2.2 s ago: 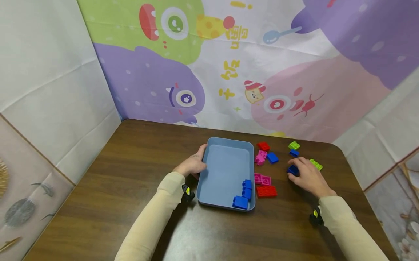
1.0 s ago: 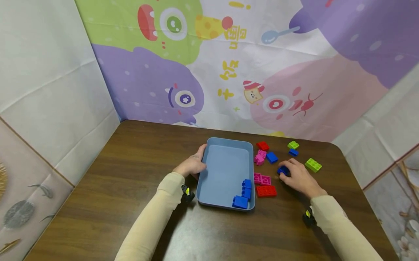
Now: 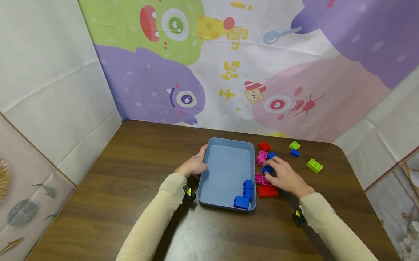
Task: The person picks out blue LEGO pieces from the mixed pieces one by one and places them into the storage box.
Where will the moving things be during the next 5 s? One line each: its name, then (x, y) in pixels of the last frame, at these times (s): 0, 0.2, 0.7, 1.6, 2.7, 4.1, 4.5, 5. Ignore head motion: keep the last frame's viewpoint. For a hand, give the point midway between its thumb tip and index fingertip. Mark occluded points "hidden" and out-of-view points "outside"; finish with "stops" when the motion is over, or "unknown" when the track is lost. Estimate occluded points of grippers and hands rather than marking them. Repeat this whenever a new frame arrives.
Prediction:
blue LEGO brick: (268, 170) (265, 171) (262, 172) (255, 169) (248, 173) (248, 178) stops
right hand: (259, 169) (257, 169) (253, 171) (247, 169) (243, 174) (246, 178) stops

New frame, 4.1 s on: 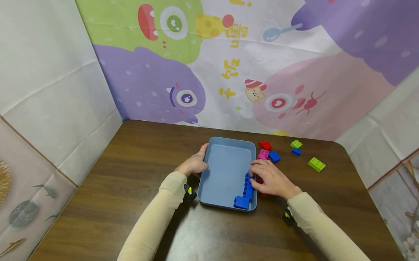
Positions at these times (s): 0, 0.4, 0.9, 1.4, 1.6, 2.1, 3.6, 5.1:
right hand: (247, 178) (244, 177) (244, 177) (245, 174) (246, 173) (252, 169) (266, 156) (264, 153)

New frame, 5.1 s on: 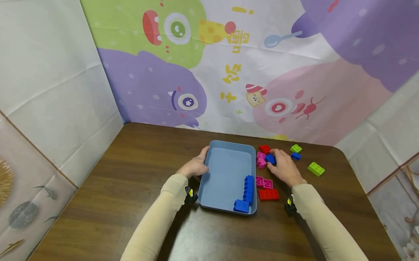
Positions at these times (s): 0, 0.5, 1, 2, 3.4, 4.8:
blue square LEGO brick: (270, 159) (268, 158) (264, 159) (254, 160) (251, 171) (251, 174)
right hand: (264, 156) (261, 156) (256, 157) (247, 160) (243, 169) (243, 174)

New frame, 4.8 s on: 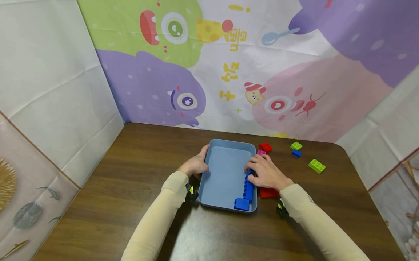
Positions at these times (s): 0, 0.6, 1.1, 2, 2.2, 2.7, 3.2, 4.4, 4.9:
small narrow blue LEGO brick: (297, 153) (297, 153) (297, 153) (297, 153) (297, 153) hidden hidden (288, 160) (283, 162)
right hand: (243, 172) (243, 170) (244, 170) (254, 163) (260, 162) (272, 158) (279, 153) (279, 158) (274, 159)

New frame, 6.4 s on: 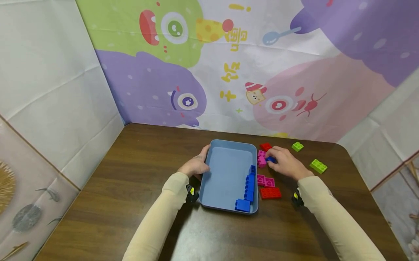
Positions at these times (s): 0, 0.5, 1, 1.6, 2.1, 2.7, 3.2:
small narrow blue LEGO brick: (270, 159) (266, 157) (259, 158) (256, 162) (255, 163) (252, 167) (252, 168)
right hand: (261, 159) (257, 158) (250, 159) (247, 162) (244, 162) (242, 167) (242, 167)

